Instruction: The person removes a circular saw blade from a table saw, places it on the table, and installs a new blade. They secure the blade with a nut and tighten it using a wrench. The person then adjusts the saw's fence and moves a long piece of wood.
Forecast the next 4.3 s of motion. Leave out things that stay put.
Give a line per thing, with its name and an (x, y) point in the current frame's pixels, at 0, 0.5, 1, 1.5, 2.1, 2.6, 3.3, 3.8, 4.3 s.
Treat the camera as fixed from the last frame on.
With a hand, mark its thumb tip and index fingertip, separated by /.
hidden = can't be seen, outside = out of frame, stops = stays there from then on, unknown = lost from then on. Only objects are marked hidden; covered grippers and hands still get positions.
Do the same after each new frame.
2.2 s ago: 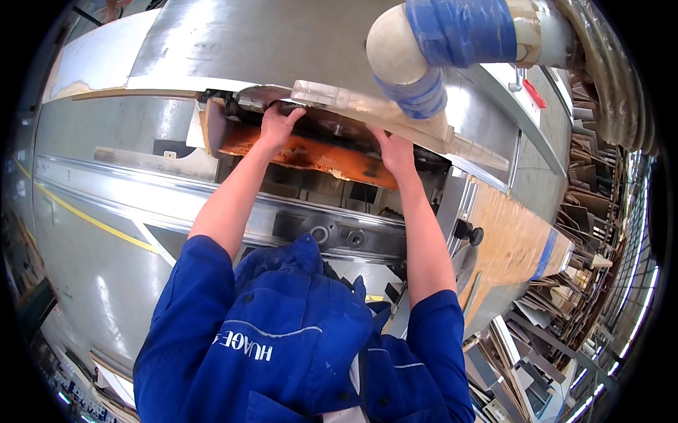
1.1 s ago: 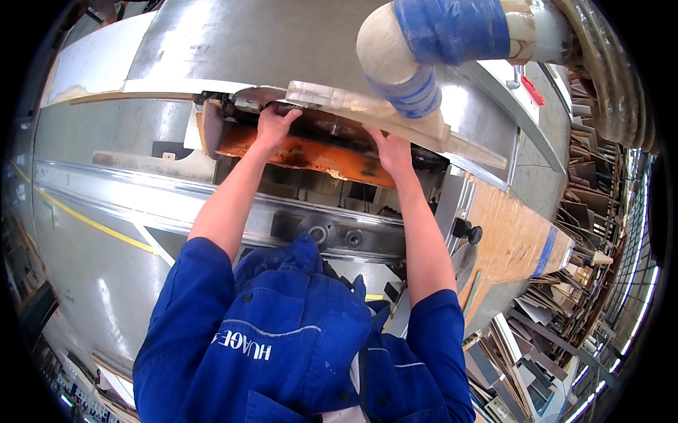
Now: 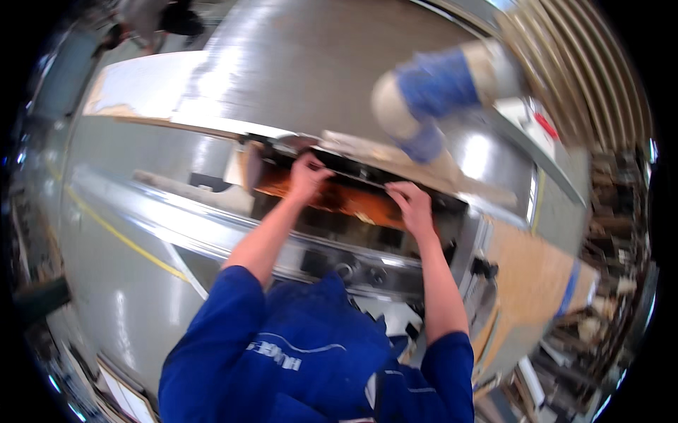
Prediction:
dull coarse-toothed saw blade: (355, 178) (347, 224) (318, 346) (301, 349) (213, 237) (281, 70) (298, 58) (371, 14) hidden
left hand: (333, 174)/(321, 169) (308, 196)/(303, 190) (268, 267)/(291, 271) (218, 297)/(231, 272) (182, 204)/(187, 191) (257, 87)/(254, 76) (254, 90)/(255, 91) (326, 17)/(329, 20) (250, 67)/(264, 57)
right hand: (391, 193)/(390, 187) (382, 252)/(383, 243) (358, 346)/(357, 344) (374, 342)/(372, 339) (425, 291)/(429, 279) (423, 299)/(427, 291) stops

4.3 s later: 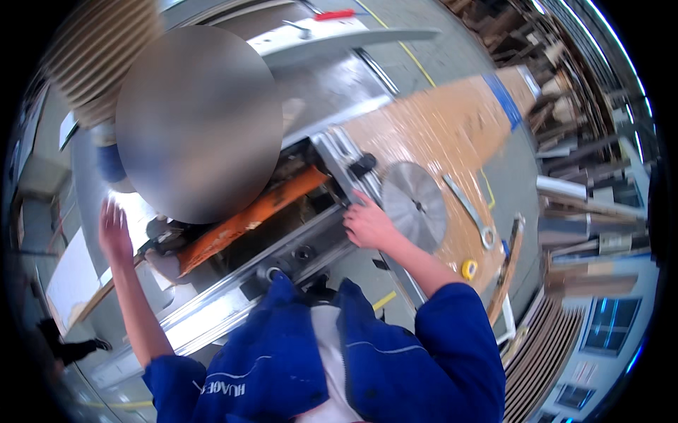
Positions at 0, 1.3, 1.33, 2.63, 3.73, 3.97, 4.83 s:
shiny fine-toothed saw blade: (415, 206) (412, 200) (417, 200) (403, 223) (367, 317) (358, 324) (231, 226)
left hand: (102, 214)/(105, 199) (284, 295)/(284, 286) (288, 292)/(288, 282) (366, 264)/(357, 241) (328, 368)/(341, 360) (335, 377)/(345, 365) (206, 240)/(204, 235)
right hand: (352, 233)/(352, 228) (412, 191)/(413, 195) (417, 191)/(420, 190) (439, 225)/(430, 210) (400, 231)/(366, 239) (364, 248)/(343, 265) (368, 219)/(382, 189)

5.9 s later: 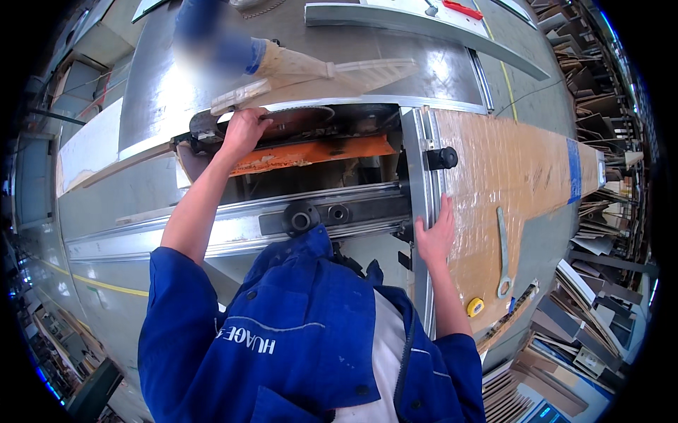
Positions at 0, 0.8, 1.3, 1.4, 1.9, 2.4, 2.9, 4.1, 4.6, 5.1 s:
dark hex arbor nut: (338, 214) (338, 214) (338, 214) (338, 214) (338, 214) (338, 214) (338, 214) hidden hidden (364, 236)
left hand: (269, 122)/(266, 115) (272, 119)/(271, 112) (274, 120)/(268, 104) (273, 119)/(265, 105) (265, 133)/(231, 126) (301, 120)/(266, 133) (301, 118)/(266, 133) (332, 186)/(329, 170) (353, 233)/(365, 208) (294, 238)/(301, 198)
right hand: (422, 219)/(447, 196) (332, 131)/(342, 106) (308, 112)/(316, 99) (309, 111)/(316, 99) (310, 113)/(316, 100) (313, 115)/(313, 108) (313, 112)/(318, 103) (400, 209)/(405, 190) (366, 230)/(365, 215) (380, 237)/(368, 232)

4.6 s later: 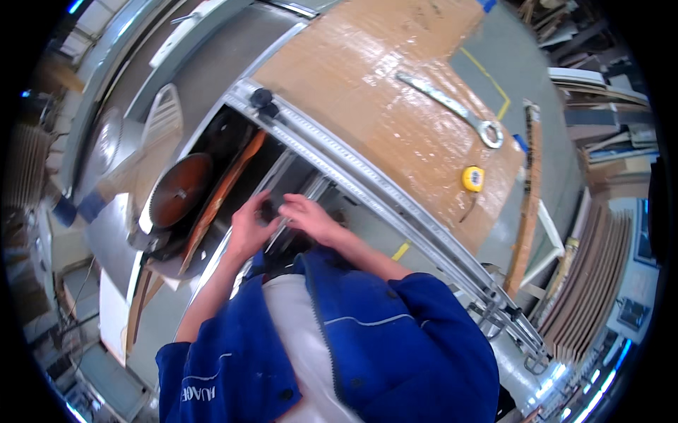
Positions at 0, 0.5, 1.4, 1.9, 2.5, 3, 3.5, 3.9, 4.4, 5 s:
round metal blade flange: (247, 241) (250, 242) (267, 213) (271, 227) (285, 229) (286, 221) (288, 206) (289, 203) (282, 203) (217, 204)
dark hex arbor nut: hidden (305, 212) (271, 204) (272, 214) (289, 215) (290, 215) (298, 208) (296, 211) (279, 213) hidden
left hand: (277, 221)/(269, 195) (260, 259)/(238, 227) (264, 194)/(276, 196) (265, 202)/(280, 200) (271, 205)/(285, 207) (270, 200)/(284, 196) (281, 198)/(281, 196) (293, 216)/(285, 194) (281, 222)/(268, 200) (218, 219)/(217, 203)
right hand: (282, 210)/(280, 198) (304, 203)/(296, 207) (280, 223)/(281, 199) (283, 232)/(274, 201) (295, 231)/(284, 202) (299, 227)/(285, 199) (301, 225)/(288, 190) (297, 218)/(298, 178) (287, 215)/(276, 193) (315, 133)/(323, 106)

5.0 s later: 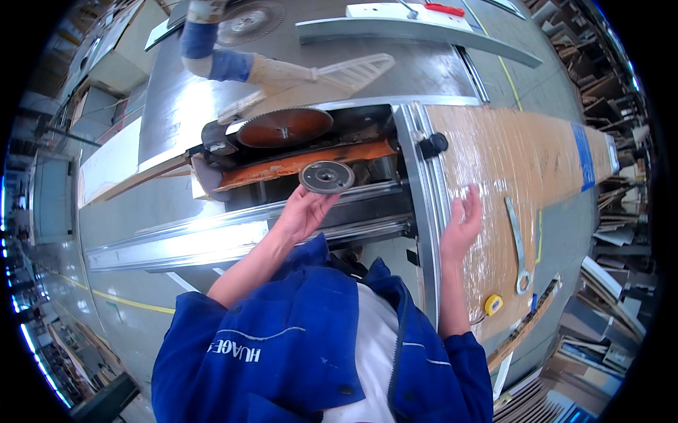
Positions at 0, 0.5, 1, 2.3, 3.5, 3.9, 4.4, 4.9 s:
round metal blade flange: (326, 177) (288, 145) (286, 137) stops
left hand: (320, 190)/(325, 175) (294, 154)/(296, 150) (284, 145)/(295, 144) (284, 144)/(297, 142) (280, 143)/(293, 141) (279, 143)/(301, 141) (288, 142)/(296, 145) (290, 137)/(292, 142)
right hand: (452, 202)/(467, 188) (442, 188)/(456, 184) (443, 190)/(455, 190) stops

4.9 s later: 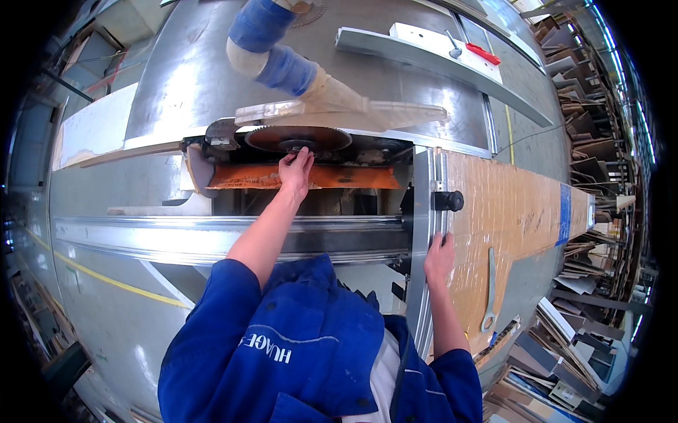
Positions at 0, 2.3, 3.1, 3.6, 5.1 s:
left hand: (298, 146)/(298, 150) (289, 148)/(312, 152) (287, 147)/(310, 152) stops

